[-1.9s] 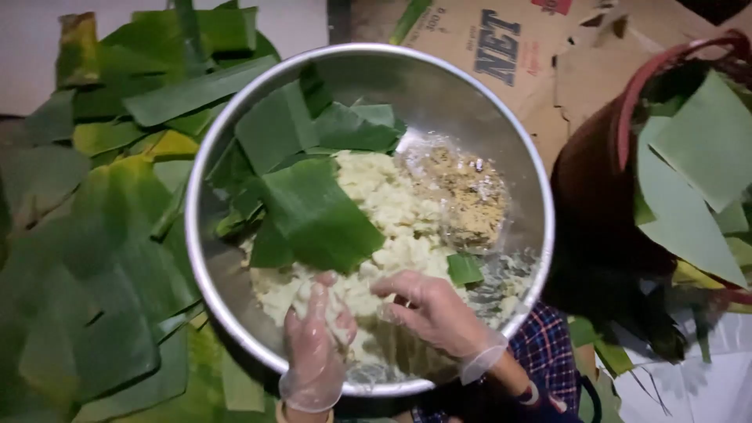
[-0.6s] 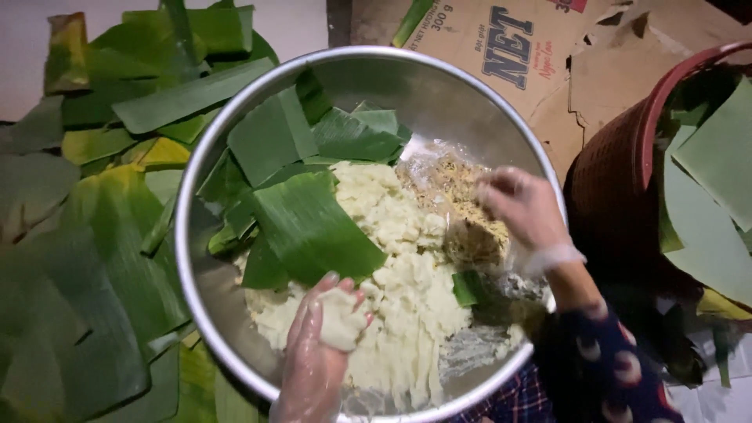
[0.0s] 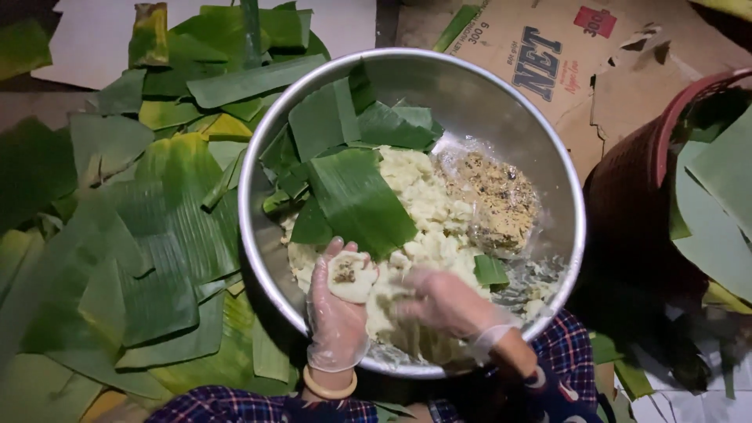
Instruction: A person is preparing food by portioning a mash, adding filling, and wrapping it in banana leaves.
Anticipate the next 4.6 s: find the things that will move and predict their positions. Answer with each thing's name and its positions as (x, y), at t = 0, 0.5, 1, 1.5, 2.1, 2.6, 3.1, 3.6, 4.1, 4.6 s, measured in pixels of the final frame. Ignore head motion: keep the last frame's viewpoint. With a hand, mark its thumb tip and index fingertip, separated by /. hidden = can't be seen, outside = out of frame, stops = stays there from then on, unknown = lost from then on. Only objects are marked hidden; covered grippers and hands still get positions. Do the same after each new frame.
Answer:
portion of pale mash: (350, 276) (361, 274) (359, 277) (365, 276) (375, 282) (369, 288) (384, 299) (397, 309) (413, 320) (379, 300)
large banana leaf piece: (358, 202) (358, 202) (358, 202) (358, 202) (358, 202) (358, 202) (358, 202) (360, 206) (329, 227) (367, 235)
left hand: (326, 264)/(337, 241) (369, 279)/(349, 238) (352, 270)/(348, 241) (360, 277)/(356, 242) (356, 281)/(354, 236) (369, 282)/(357, 238) (371, 305)/(366, 256) (354, 236)/(351, 232) (322, 252)/(320, 246) (346, 264)/(372, 258)
right hand: (396, 315)/(386, 286) (428, 350)/(411, 327) (406, 371)/(385, 351) (416, 306)/(404, 293) (366, 288)/(360, 269) (368, 276)/(357, 246) (358, 321)/(364, 266) (395, 304)/(392, 297) (411, 295)/(399, 287) (372, 291)/(363, 275)

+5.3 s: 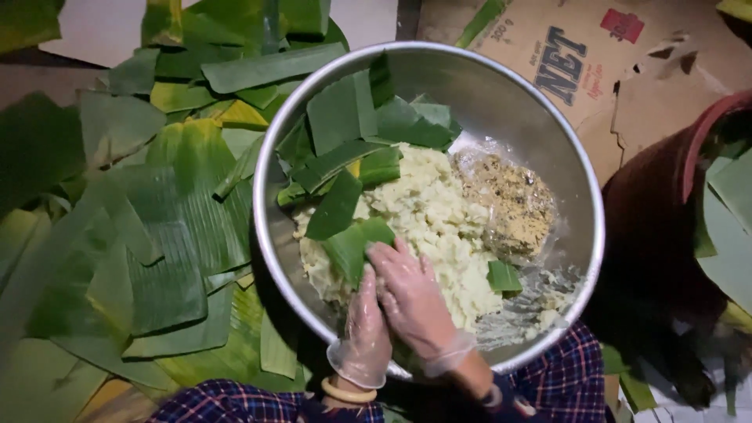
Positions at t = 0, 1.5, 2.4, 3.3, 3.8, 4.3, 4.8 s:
large banana leaf piece: (360, 251) (371, 247) (378, 264) (356, 292) (338, 340) hidden hidden
left hand: (388, 299)/(370, 271) (378, 298)/(359, 262) (375, 277)/(396, 259) (354, 276)/(386, 276) (318, 317)/(329, 322) outside/(149, 401) (385, 273)/(390, 257)
right hand: (381, 281)/(372, 246) (380, 304)/(365, 261) (383, 304)/(390, 253) (376, 300)/(366, 296) (367, 335)/(368, 326) (392, 306)/(403, 291) (417, 335)/(409, 327)

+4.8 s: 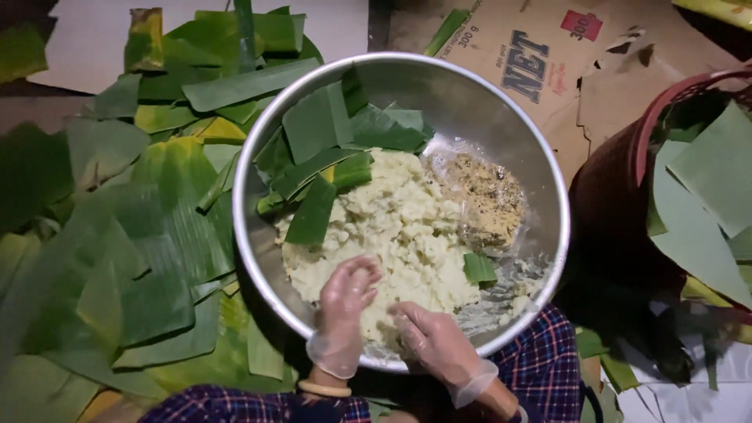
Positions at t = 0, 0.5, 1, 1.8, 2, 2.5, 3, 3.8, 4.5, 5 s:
portion of pale mash: hidden (411, 339) (353, 272) (353, 280) (378, 290) (376, 296) (375, 296) (355, 298) (371, 302) (370, 295)
left hand: (365, 271)/(369, 256) (363, 258)/(364, 244) (344, 274)/(353, 252) (368, 282)/(361, 259) (382, 289)/(385, 253) (342, 273)/(386, 245) (372, 271)/(372, 250) (340, 276)/(372, 249) (351, 269)/(391, 250) (391, 299)/(402, 274)
right hand: (401, 330)/(394, 323) (410, 346)/(401, 332) (360, 300)/(353, 254) (423, 293)/(420, 281) (396, 305)/(406, 242) (373, 271)/(365, 284) (418, 336)/(418, 330) (355, 306)/(345, 287) (368, 319)/(378, 332) (400, 258)/(396, 233)

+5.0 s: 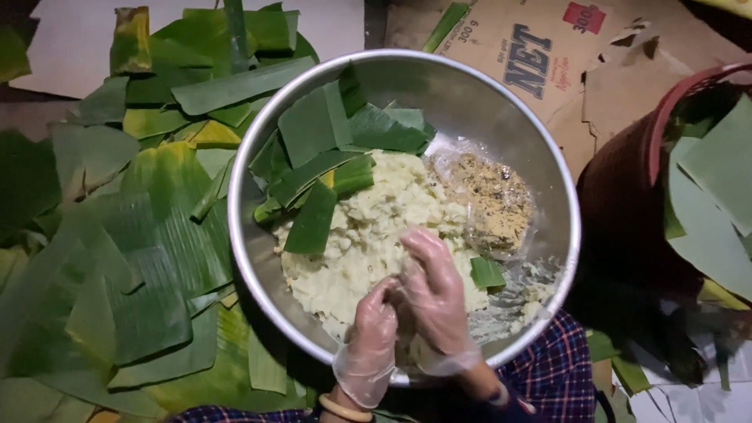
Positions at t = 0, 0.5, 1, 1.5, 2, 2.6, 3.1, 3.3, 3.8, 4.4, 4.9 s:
portion of pale mash: (373, 303) (372, 295) (373, 304) (372, 303) (380, 289) (379, 270) (370, 277) (372, 277) (373, 297) (377, 310) (349, 300)
left hand: (395, 307)/(406, 281) (379, 285)/(370, 256) (359, 284)/(367, 272) (374, 297)/(368, 270) (377, 272)/(384, 253) (363, 262)/(386, 244) (370, 293)/(378, 259) (336, 268)/(362, 245) (360, 280)/(384, 266) (370, 292)/(371, 275) (358, 296)/(344, 261)
right hand: (406, 267)/(401, 240) (399, 314)/(387, 295) (487, 195)/(476, 188) (479, 175)/(475, 176) (500, 189)/(496, 183) (376, 290)/(375, 281) (379, 286)/(376, 268) (382, 275)/(388, 240) (384, 305)/(382, 258) (380, 311)/(373, 295) (430, 299)/(424, 274)

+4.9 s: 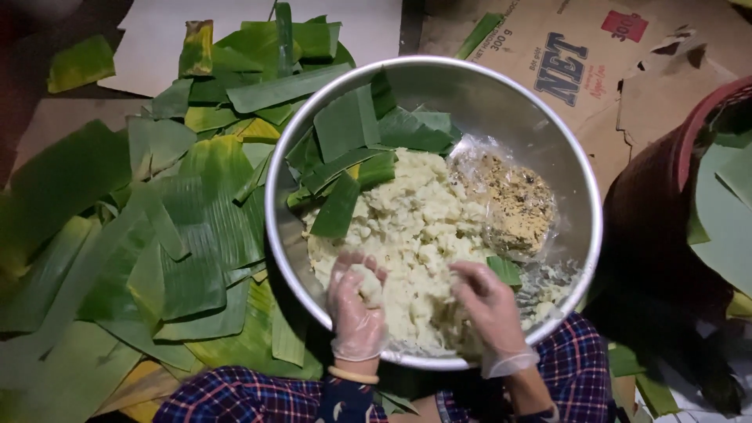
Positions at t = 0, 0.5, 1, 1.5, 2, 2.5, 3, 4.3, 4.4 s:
portion of pale mash: (365, 286) (419, 300) (423, 299) (431, 293) (415, 300) (419, 298) (427, 293) (409, 270) (408, 273)
small banana leaf piece: (336, 208) (337, 206) (396, 248) (395, 241) (389, 239) (383, 233) (384, 231) (404, 293) (401, 297)
left hand: (374, 282)/(363, 249) (321, 209)/(314, 189) (378, 241)/(375, 239) (381, 252)/(387, 226) (381, 253)/(391, 248) (374, 256)/(383, 247) (382, 257)/(376, 248) (396, 288)/(397, 253) (390, 295)/(394, 262)
right hand: (445, 291)/(440, 268) (412, 285)/(408, 276) (419, 293)/(414, 261) (433, 290)/(424, 258) (417, 294)/(402, 266) (421, 291)/(410, 263) (428, 287)/(419, 262) (429, 287)/(429, 243) (418, 288)/(413, 248)

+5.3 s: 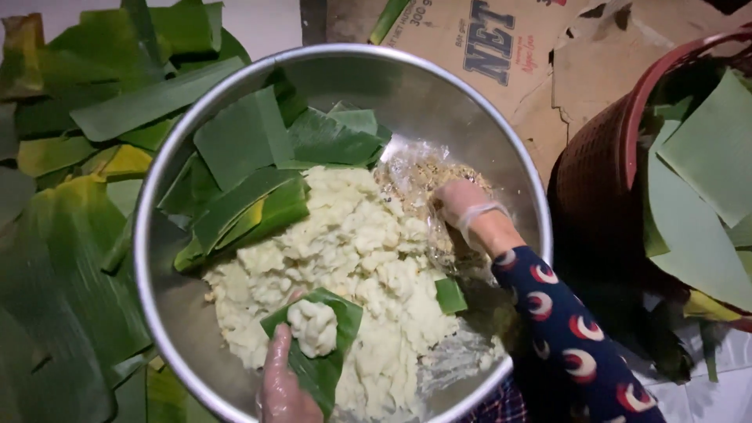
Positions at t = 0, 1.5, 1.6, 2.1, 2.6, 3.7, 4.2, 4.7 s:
small banana leaf piece: (315, 350) (314, 355) (315, 360) (322, 369) (324, 361) (325, 333) (335, 338) (310, 349)
left hand: (286, 330)/(300, 300) (306, 373)/(291, 328) (308, 366)/(290, 327) (312, 365)/(300, 327) (316, 356)/(302, 324) (321, 347)/(285, 324) (297, 323)/(325, 315) (302, 318)/(330, 323)
right hand: (448, 213)/(431, 199) (310, 329)/(303, 312) (309, 347)/(289, 315) (313, 331)/(297, 325) (333, 353)/(312, 335) (314, 381)/(296, 333) (328, 366)/(330, 319) (320, 377)/(317, 374)

